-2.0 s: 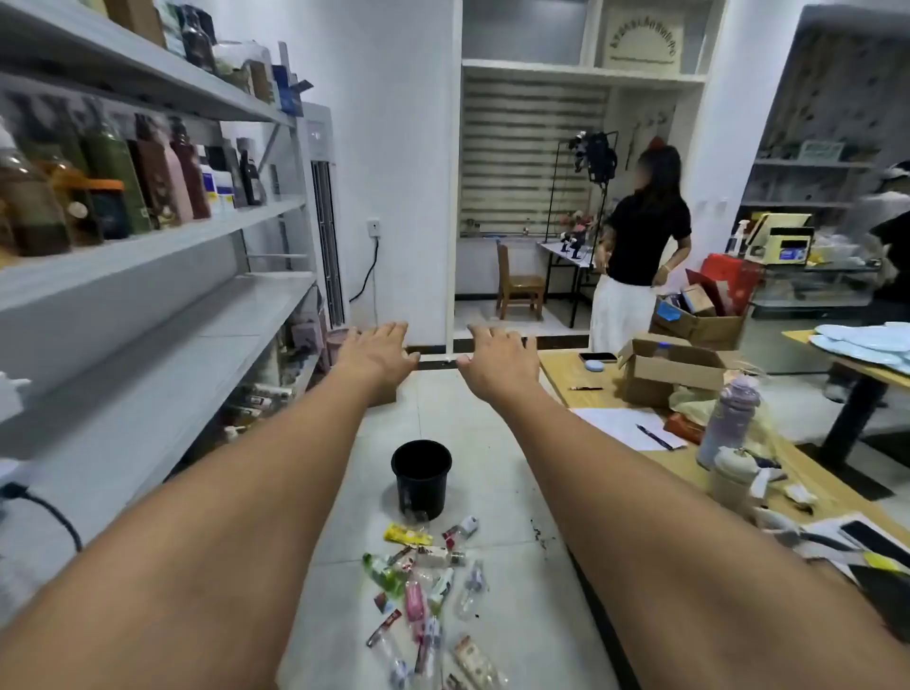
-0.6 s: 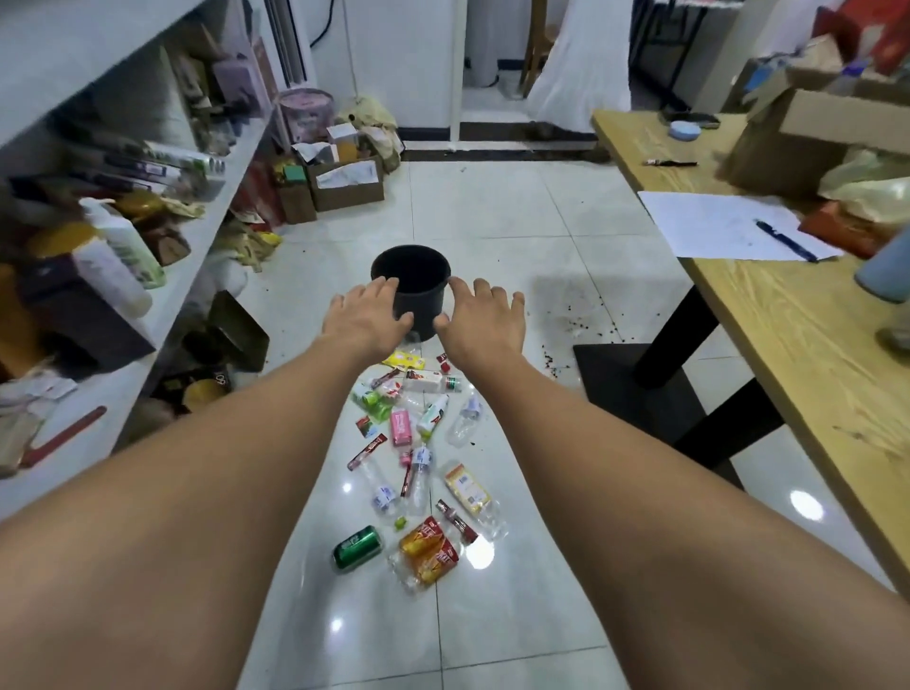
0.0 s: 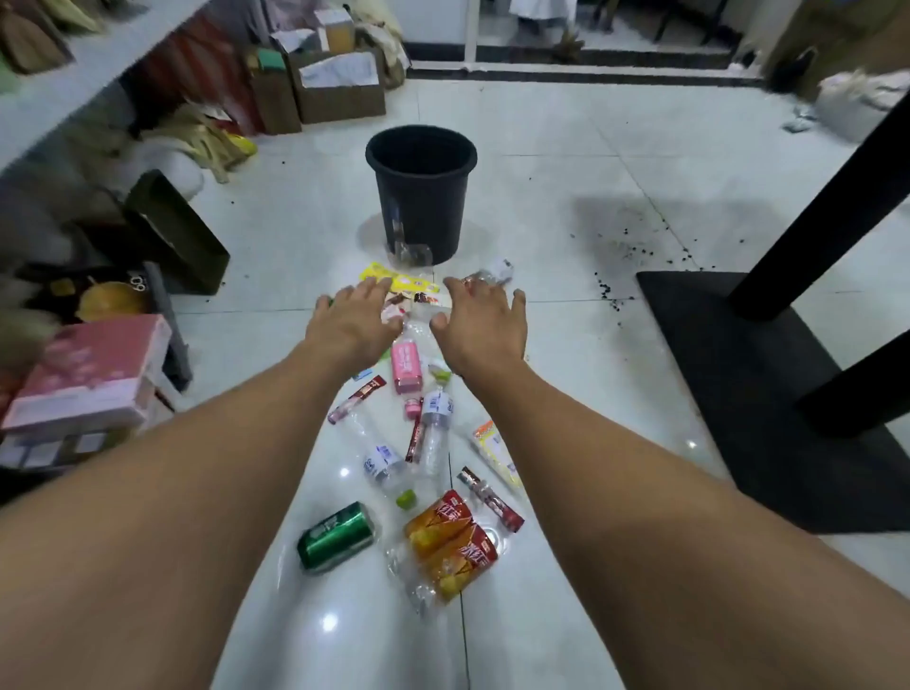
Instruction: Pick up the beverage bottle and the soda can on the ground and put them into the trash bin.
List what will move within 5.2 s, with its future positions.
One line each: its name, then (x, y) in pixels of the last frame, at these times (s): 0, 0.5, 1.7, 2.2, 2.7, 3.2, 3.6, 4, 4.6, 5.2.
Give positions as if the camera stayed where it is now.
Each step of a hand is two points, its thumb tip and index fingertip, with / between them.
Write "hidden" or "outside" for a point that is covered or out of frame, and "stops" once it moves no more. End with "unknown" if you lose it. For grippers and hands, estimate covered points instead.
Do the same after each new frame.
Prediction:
orange-label bottle with red cap: (461, 563) (461, 563) (484, 537) (517, 469) (509, 436) (552, 139) outside hidden hidden hidden
uncapped bottle with red-orange label: (437, 525) (437, 525) (437, 525) (441, 518) (441, 484) (375, 150) outside hidden hidden hidden
left hand: (399, 314)/(386, 272) (403, 454)/(392, 419) (438, 492)/(433, 456) (461, 517)/(440, 470) (447, 506)/(436, 450) (373, 205)/(353, 133) outside unknown
right hand: (442, 309)/(451, 276) (428, 473)/(432, 439) (474, 569)/(463, 515) (503, 487)/(499, 447) (497, 451)/(502, 411) (522, 154)/(543, 93) outside unknown

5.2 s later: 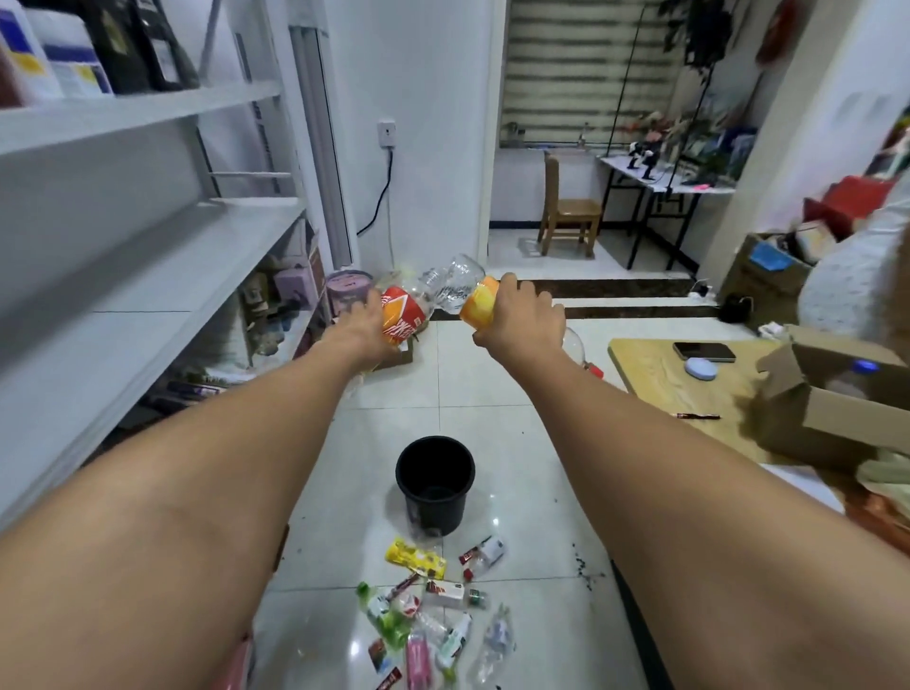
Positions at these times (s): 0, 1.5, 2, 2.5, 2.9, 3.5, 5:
orange-label bottle with red cap: (509, 314) (433, 422) (437, 473) (432, 489) stops
uncapped bottle with red-orange label: (394, 317) (402, 434) (408, 445) (425, 445) (439, 455) (442, 484) (442, 484)
left hand: (400, 354)/(375, 289) (412, 448)/(394, 428) (413, 459)/(402, 437) (432, 460)/(421, 438) (430, 469)/(418, 440) (384, 469)/(375, 460) (399, 365)/(385, 343)
right hand: (481, 330)/(505, 292) (429, 440)/(443, 421) (437, 476)/(445, 458) (435, 450)/(444, 425) (436, 441)/(444, 432) (446, 465)/(451, 454) (464, 383)/(462, 362)

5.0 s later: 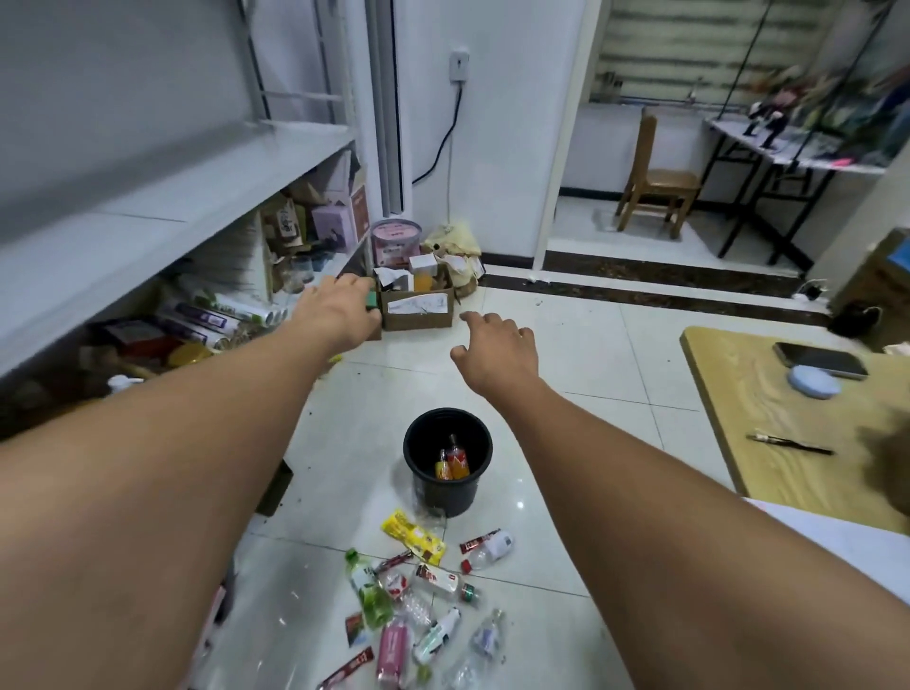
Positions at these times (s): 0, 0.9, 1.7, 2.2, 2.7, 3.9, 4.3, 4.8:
left hand: (379, 304)/(369, 274) (197, 419)/(205, 330) outside outside/(55, 631) outside/(283, 651) outside outside outside
right hand: (463, 341)/(469, 314) (277, 466)/(346, 369) unknown

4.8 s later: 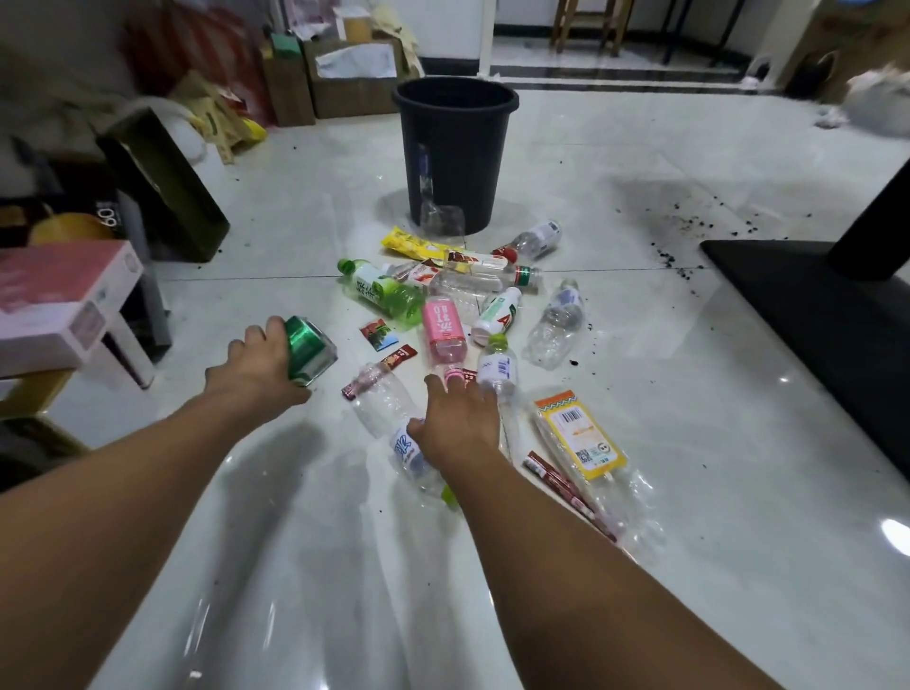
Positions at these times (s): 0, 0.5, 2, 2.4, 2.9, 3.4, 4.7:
green soda can: (294, 356) (333, 371) hidden hidden hidden hidden hidden
clear bottle with green cap: (400, 432) (387, 457) hidden hidden hidden hidden hidden
left hand: (307, 392)/(278, 336) (338, 400)/(321, 344) unknown
right hand: (414, 412)/(433, 373) (388, 482)/(403, 421) unknown

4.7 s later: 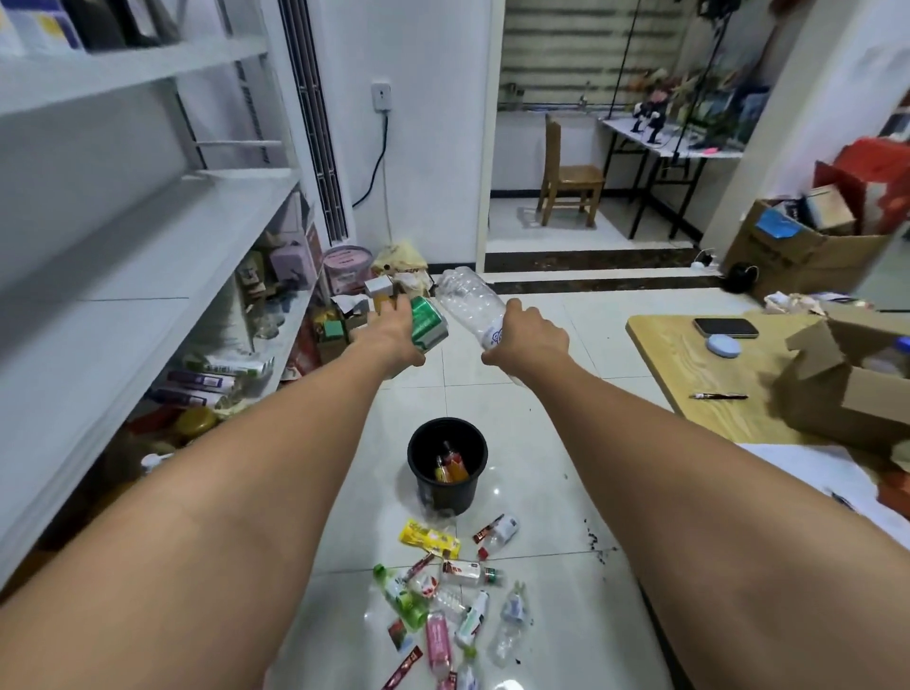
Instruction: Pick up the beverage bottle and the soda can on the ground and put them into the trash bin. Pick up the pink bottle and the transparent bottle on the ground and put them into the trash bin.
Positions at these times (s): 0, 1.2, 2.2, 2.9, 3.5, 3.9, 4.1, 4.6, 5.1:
green soda can: (418, 326) (435, 403) (442, 475) hidden hidden hidden hidden hidden hidden
clear bottle with green cap: (481, 313) (463, 390) (445, 449) (444, 462) (444, 473) stops
left hand: (423, 361)/(403, 303) (439, 417)/(426, 391) (421, 438)/(415, 426) (419, 442)/(418, 431) (423, 414)/(414, 397) (420, 337)/(410, 317) (416, 287)/(404, 264) (388, 259)/(372, 222) (409, 345)/(385, 290)
right hand: (482, 354)/(512, 313) (467, 408)/(478, 389) (451, 455)/(451, 441) (422, 467)/(431, 464) (444, 411)/(446, 392) (447, 335)/(451, 314) (446, 288)/(453, 266) (436, 283)/(448, 251) (475, 376)/(488, 326)

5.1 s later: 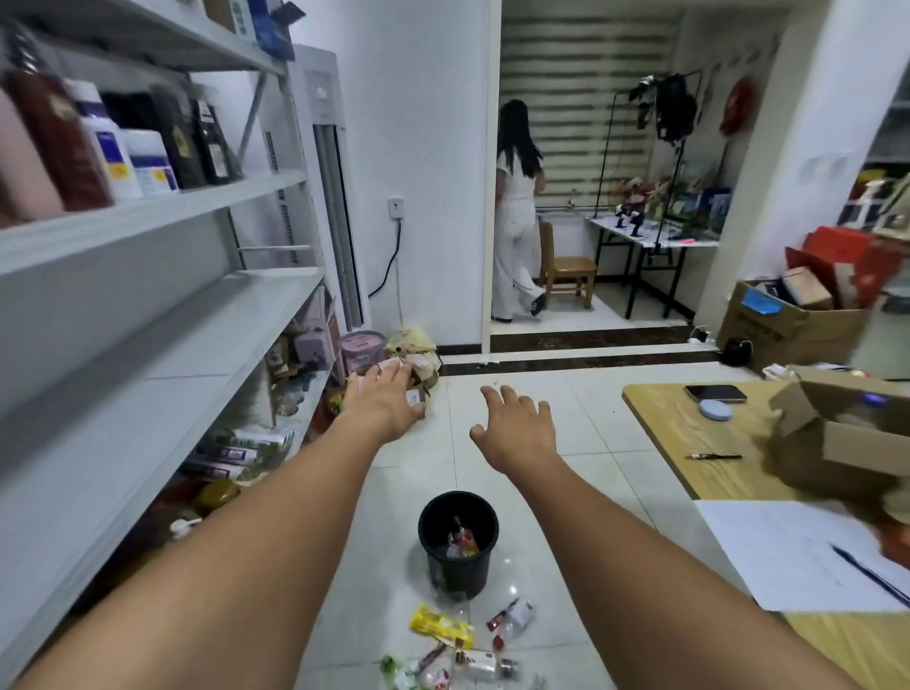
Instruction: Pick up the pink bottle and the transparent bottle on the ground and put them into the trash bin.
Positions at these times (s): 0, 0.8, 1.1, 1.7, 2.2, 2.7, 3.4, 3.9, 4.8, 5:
pink bottle: hidden outside outside outside outside outside outside outside (415, 616) (409, 571)
clear bottle with green cap: hidden outside outside outside outside outside outside outside (491, 640) (493, 604)
left hand: (424, 396)/(406, 354) (399, 485)/(390, 435) (391, 532)/(382, 485) (437, 652)/(426, 611) outside outside outside outside (414, 641)/(404, 599) (411, 599)/(397, 558)
right hand: (478, 420)/(488, 381) (460, 494)/(477, 452) (458, 545)/(472, 502) (478, 660)/(487, 620) outside outside outside outside (472, 648)/(488, 608) (472, 613)/(489, 573)

